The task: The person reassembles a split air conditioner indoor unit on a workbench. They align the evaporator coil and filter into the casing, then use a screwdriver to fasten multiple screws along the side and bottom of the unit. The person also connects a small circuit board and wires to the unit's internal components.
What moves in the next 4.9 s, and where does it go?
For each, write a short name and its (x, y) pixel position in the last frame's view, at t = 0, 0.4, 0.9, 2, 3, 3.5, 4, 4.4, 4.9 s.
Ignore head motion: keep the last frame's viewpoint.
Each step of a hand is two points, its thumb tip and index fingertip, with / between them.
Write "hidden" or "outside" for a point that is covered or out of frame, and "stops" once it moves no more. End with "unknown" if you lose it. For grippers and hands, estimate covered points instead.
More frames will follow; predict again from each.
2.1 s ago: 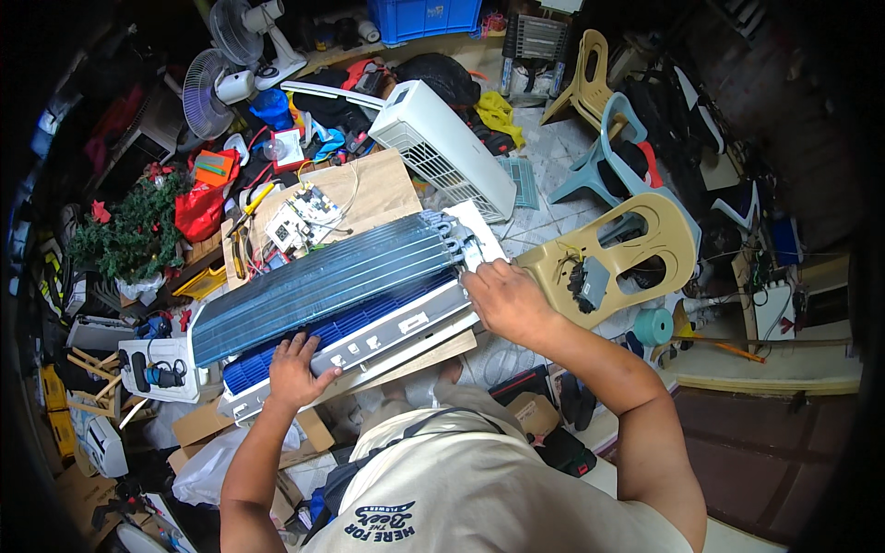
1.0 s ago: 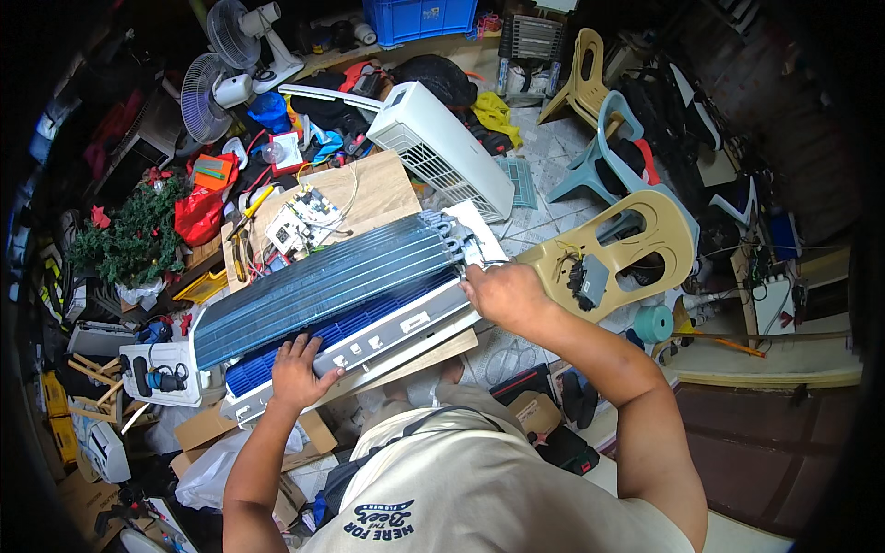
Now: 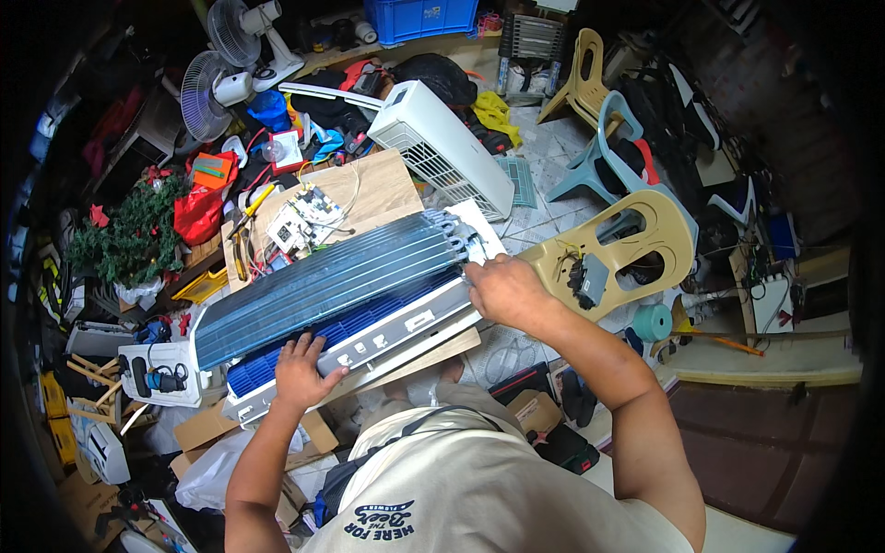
blue finned evaporator coil: (326, 288) (326, 288) (326, 288) (326, 288) (326, 288) (283, 312) (266, 313) (264, 316) (274, 314)
screwdriver with clear and black handle: (466, 275) (475, 274) (487, 268) (374, 209) (346, 195) (356, 202) stops
left hand: (344, 371)/(319, 338) (347, 370)/(322, 336) (355, 368)/(328, 335) (349, 374)/(326, 349) (345, 368)/(330, 349) (115, 463)/(108, 442) (129, 469)/(118, 445) (126, 473)/(112, 448) (147, 359)/(152, 350)
right hand: (475, 287)/(479, 280) (475, 283)/(486, 274) (484, 281)/(496, 270) (395, 219)/(396, 204) (336, 229)/(334, 213) (250, 298)/(249, 278) (227, 301)/(227, 282) (231, 299)/(231, 280) (209, 308)/(225, 287)

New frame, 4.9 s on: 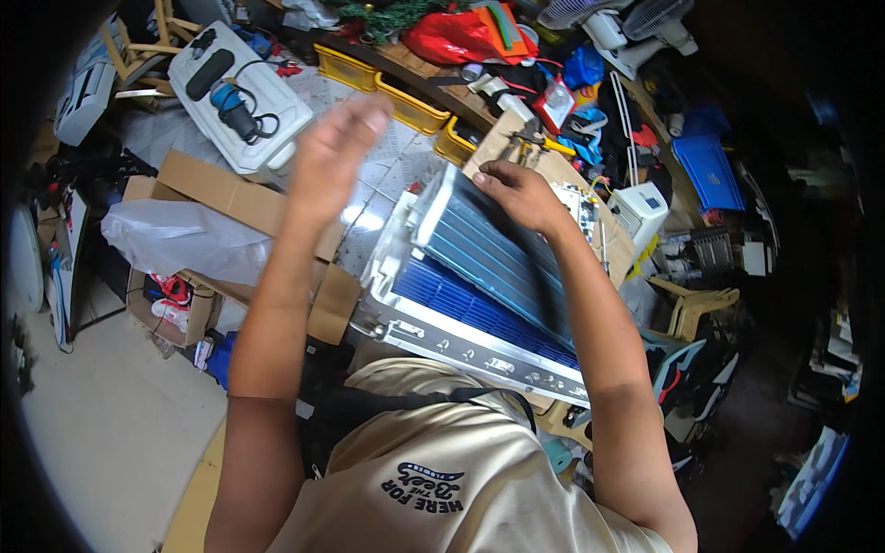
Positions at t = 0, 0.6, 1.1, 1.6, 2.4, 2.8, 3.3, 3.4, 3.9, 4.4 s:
blue finned evaporator coil: (498, 259) (494, 288) (492, 292) (498, 300) (492, 318) (493, 315) (484, 320) (484, 321) (504, 315) (504, 315)
left hand: (370, 137)/(378, 131) (390, 248)/(400, 254) (390, 248)/(403, 255) (389, 244)/(401, 254) (393, 250)/(404, 259) (408, 264)/(406, 249) (402, 263)/(404, 244) (401, 262)/(404, 243) (369, 245)/(376, 236) (365, 169)/(355, 154)
right hand: (475, 184)/(487, 175) (433, 203)/(442, 185) (431, 216)/(439, 193) (437, 212)/(449, 193) (423, 236)/(437, 204) (411, 246)/(433, 203) (405, 291)/(421, 212) (404, 292)/(418, 214) (626, 316)/(635, 298) (616, 393)/(615, 389)

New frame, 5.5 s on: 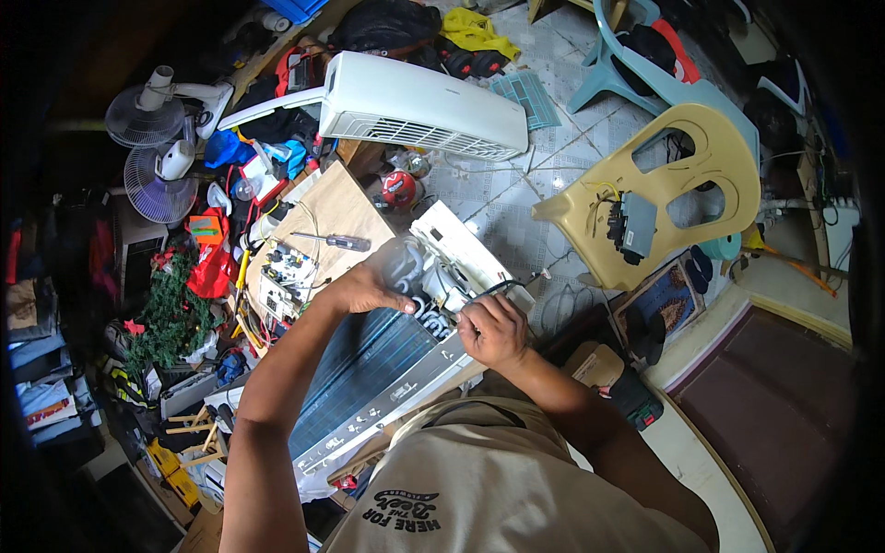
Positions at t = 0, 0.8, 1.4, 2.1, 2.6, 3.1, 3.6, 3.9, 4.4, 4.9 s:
blue finned evaporator coil: (357, 359) (350, 361) (343, 372) stops
screwdriver with clear and black handle: (332, 239) (332, 239) (335, 237) (381, 196) (399, 191) (396, 196) (391, 235) (399, 228) (375, 247) (400, 262)
small screw: hidden hidden hidden hidden hidden hidden (363, 309) (402, 309) (417, 325) (426, 343)
left hand: (415, 315)/(402, 240) (426, 293)/(394, 238) (365, 335)/(356, 329) (369, 270)/(366, 275) (363, 278)/(362, 279) (342, 264)/(338, 263) (362, 316)/(362, 307) (396, 317)/(398, 311) (415, 335)/(410, 331) (425, 360)/(426, 354)
right hand: (463, 315)/(467, 314) (479, 302)/(479, 300) (358, 246)/(365, 227) (413, 196)/(412, 189) (434, 187)/(434, 180) (420, 177)/(418, 171) (407, 191)/(404, 188) (389, 180)/(390, 176) (361, 205)/(349, 201) (399, 228)/(391, 240)

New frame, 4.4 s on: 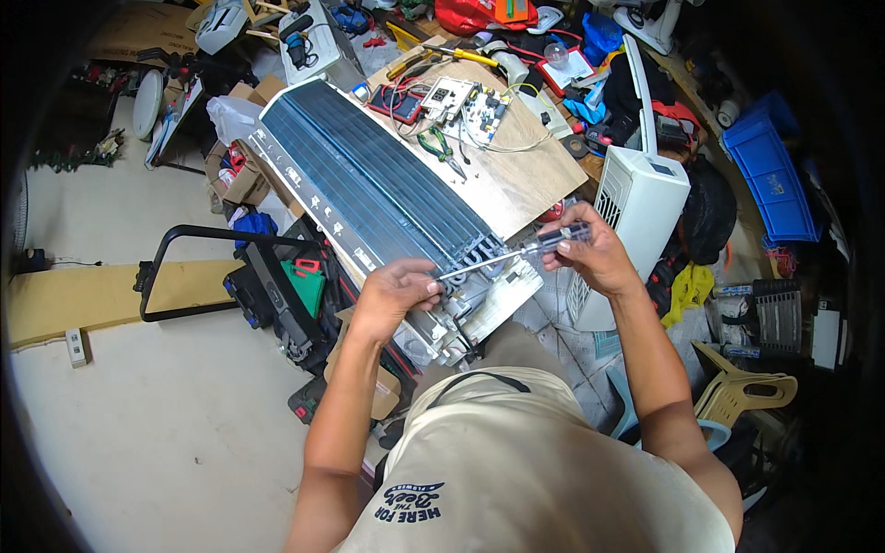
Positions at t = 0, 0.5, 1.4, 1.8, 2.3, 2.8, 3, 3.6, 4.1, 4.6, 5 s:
screwdriver with clear and black handle: (517, 252) (501, 271) (527, 275) (521, 267) (517, 253) (517, 235) (515, 238) (521, 257) (509, 251) (501, 246) (504, 255)
small screw: (437, 279) (419, 286) (458, 294) (461, 275) hidden hidden hidden hidden hidden hidden hidden
left hand: (429, 281)/(430, 269) (403, 287)/(408, 285) (463, 291)/(456, 288) (466, 275)/(450, 277) (464, 263)/(446, 263) (467, 258)/(452, 258) (471, 253)/(451, 257) (475, 260)/(459, 262) (471, 257)/(459, 258) stops
right hand: (558, 244)/(560, 223) (531, 272)/(518, 255) (554, 273)/(536, 260) (551, 259)/(532, 249) (550, 245)/(529, 232) (548, 229)/(527, 220) (548, 229)/(528, 221) (551, 245)/(534, 238) (533, 239)/(513, 231) (525, 235)/(505, 224) (534, 242)/(509, 233)

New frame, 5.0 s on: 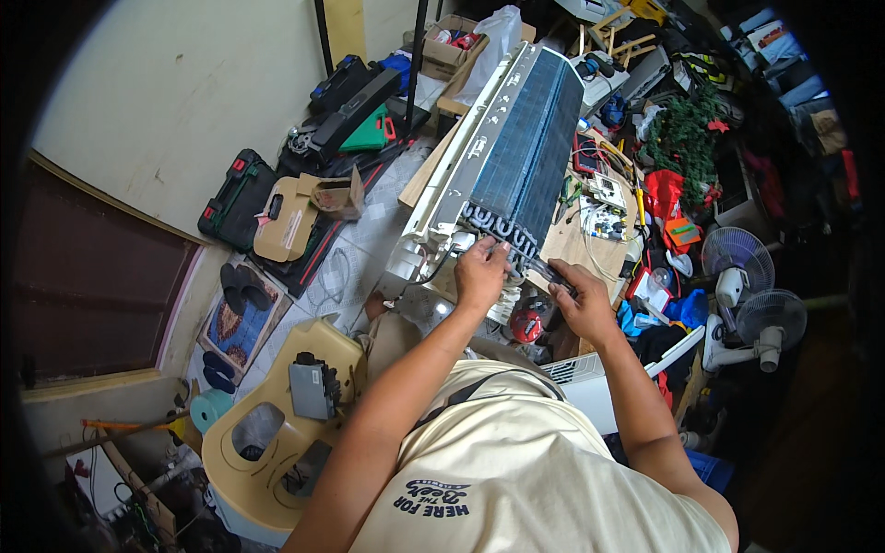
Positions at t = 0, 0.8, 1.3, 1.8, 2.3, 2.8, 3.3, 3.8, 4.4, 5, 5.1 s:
screwdriver with clear and black handle: (538, 264) (538, 256) (535, 260) (533, 266) (525, 264) (526, 269) (528, 266) (523, 267) (520, 268) stops
left hand: (506, 244)/(498, 242) (446, 229)/(441, 220) (457, 240)/(435, 198) (461, 236)/(439, 194) (458, 234)/(433, 206) (452, 238)/(428, 210) (451, 239)/(429, 210) (450, 238)/(429, 210) (449, 236)/(429, 213) (444, 233)/(423, 207) (445, 234)/(423, 207)
right hand: (555, 289)/(553, 264) (553, 279)/(555, 256) (552, 276)/(560, 267) (547, 286)/(558, 269) (544, 287)/(550, 270) (542, 291)/(552, 271) (541, 288)/(550, 268) (539, 286)/(542, 272) (529, 288)/(531, 267) (519, 276)/(516, 264) (522, 274)/(518, 263)

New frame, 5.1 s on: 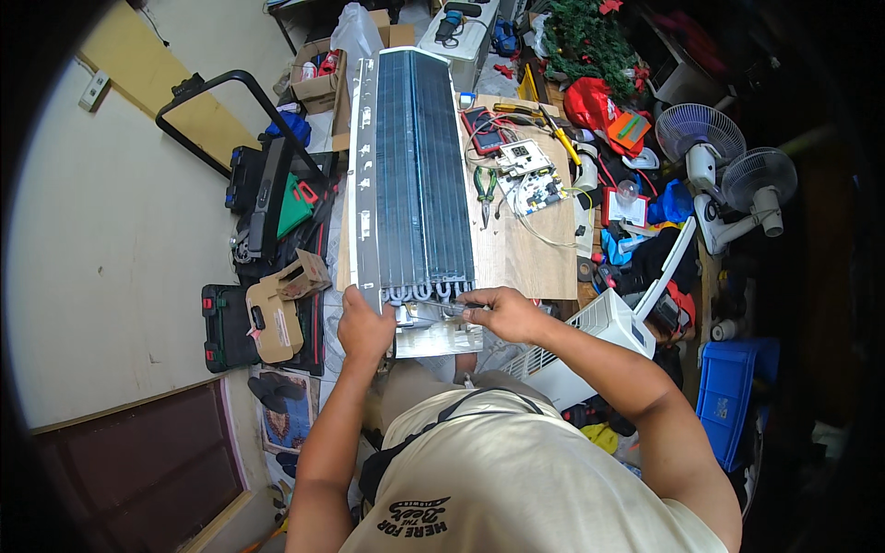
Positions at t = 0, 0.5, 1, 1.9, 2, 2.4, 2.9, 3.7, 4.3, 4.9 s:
screwdriver with clear and black handle: (456, 306) (520, 327) (572, 388) (585, 332) (576, 321) (569, 319) (578, 298) (519, 311) (514, 322) (482, 330)
small screw: hidden hidden hidden hidden hidden hidden (499, 218) (442, 311) (444, 311) (439, 304)
left hand: (387, 307)/(357, 294) (424, 250)/(417, 234) (481, 222)/(475, 222) (478, 220)/(470, 224) (478, 220)/(470, 225) (475, 224)/(469, 228) (495, 225)/(495, 214) (430, 314)/(423, 302) (435, 316)/(434, 306) (432, 306)/(433, 301)
right hand: (465, 316)/(460, 302) (543, 344)/(542, 328) (586, 400)/(586, 388) (595, 340)/(593, 329) (589, 332)/(587, 321) (584, 328)/(581, 317) (601, 313)/(596, 300) (556, 316)/(549, 298) (542, 337)/(544, 316) (504, 351)/(497, 330)

